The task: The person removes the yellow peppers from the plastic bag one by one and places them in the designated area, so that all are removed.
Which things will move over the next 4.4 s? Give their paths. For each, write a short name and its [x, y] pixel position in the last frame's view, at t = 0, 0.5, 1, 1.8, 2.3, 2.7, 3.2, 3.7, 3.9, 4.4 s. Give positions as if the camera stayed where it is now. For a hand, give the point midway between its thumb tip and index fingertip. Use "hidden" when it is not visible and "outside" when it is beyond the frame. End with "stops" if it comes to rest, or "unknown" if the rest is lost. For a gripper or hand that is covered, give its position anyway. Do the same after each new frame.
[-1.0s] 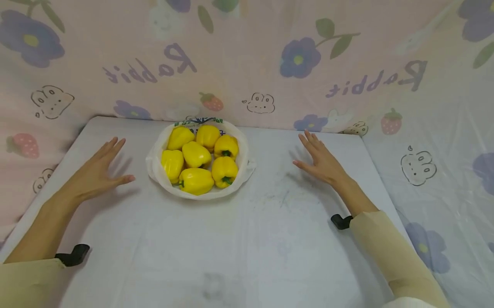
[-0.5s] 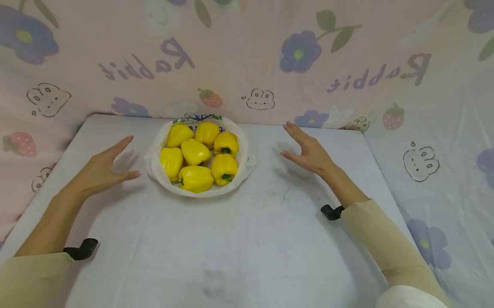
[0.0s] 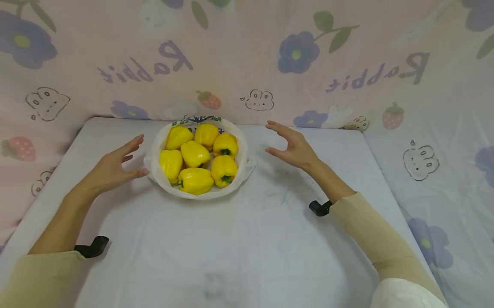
yellow bell pepper: [225, 145] [225, 145] [225, 145] [225, 145] [222, 143] [221, 144] [222, 144] [221, 142] [221, 138] [226, 130]
left hand: [146, 153] [157, 151] [162, 151] [164, 154] [164, 155] unknown
right hand: [267, 138] [249, 136] [233, 137] [221, 139] [219, 139] [219, 137] [219, 138] [219, 134] [219, 130] [223, 120]

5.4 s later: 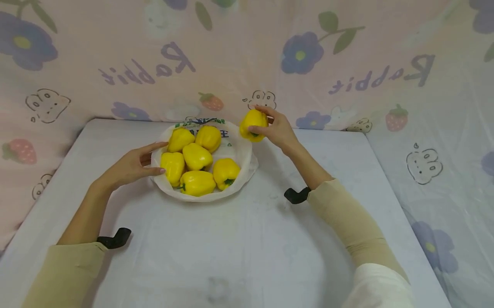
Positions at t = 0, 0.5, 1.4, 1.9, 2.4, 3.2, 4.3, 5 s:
yellow bell pepper: [253, 125] [268, 127] [277, 135] stops
right hand: [254, 116] [268, 118] [279, 126] [276, 130] [276, 129] [281, 120] [262, 128] [242, 150]

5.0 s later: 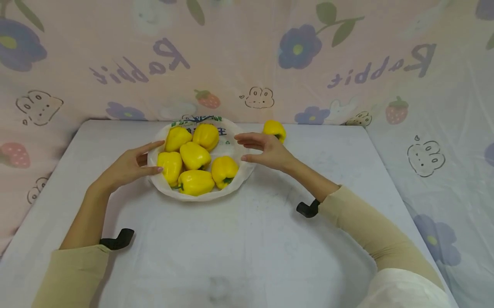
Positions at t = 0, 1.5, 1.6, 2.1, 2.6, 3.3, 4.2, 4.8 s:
yellow bell pepper: [225, 171] [224, 171] [224, 171] [224, 160] [234, 146] [258, 128] [289, 115] [297, 122]
right hand: [240, 147] [221, 168] [220, 169] [220, 156] [231, 142] [257, 122] [293, 109] [301, 114]

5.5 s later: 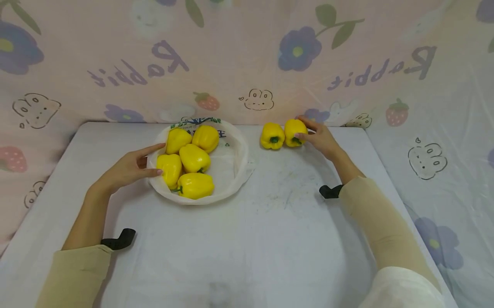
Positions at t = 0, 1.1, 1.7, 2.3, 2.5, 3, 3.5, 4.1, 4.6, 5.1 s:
right hand: [300, 125] [299, 116] [279, 111] [249, 113] [240, 115] [223, 122] [213, 129] [207, 134] stops

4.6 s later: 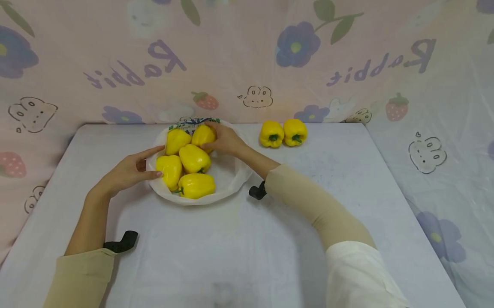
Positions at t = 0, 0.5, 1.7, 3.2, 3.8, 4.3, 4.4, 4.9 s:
yellow bell pepper: [204, 138] [204, 138] [217, 124] [276, 110] [295, 107] [308, 111] [310, 112] [315, 115]
right hand: [204, 134] [203, 135] [218, 119] [276, 102] [298, 101] [312, 104] [314, 105] [320, 108]

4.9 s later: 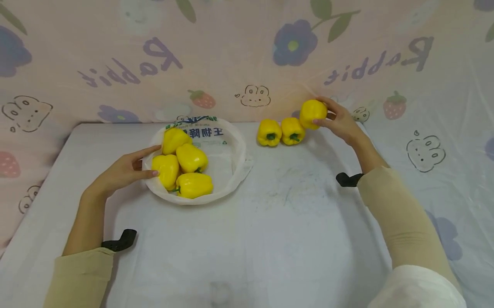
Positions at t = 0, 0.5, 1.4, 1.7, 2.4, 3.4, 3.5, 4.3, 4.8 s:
yellow bell pepper: [313, 114] [316, 121] [313, 130] stops
right hand: [318, 107] [321, 115] [319, 125] [320, 123] [315, 111] [270, 121] [265, 122] [227, 132] [209, 139]

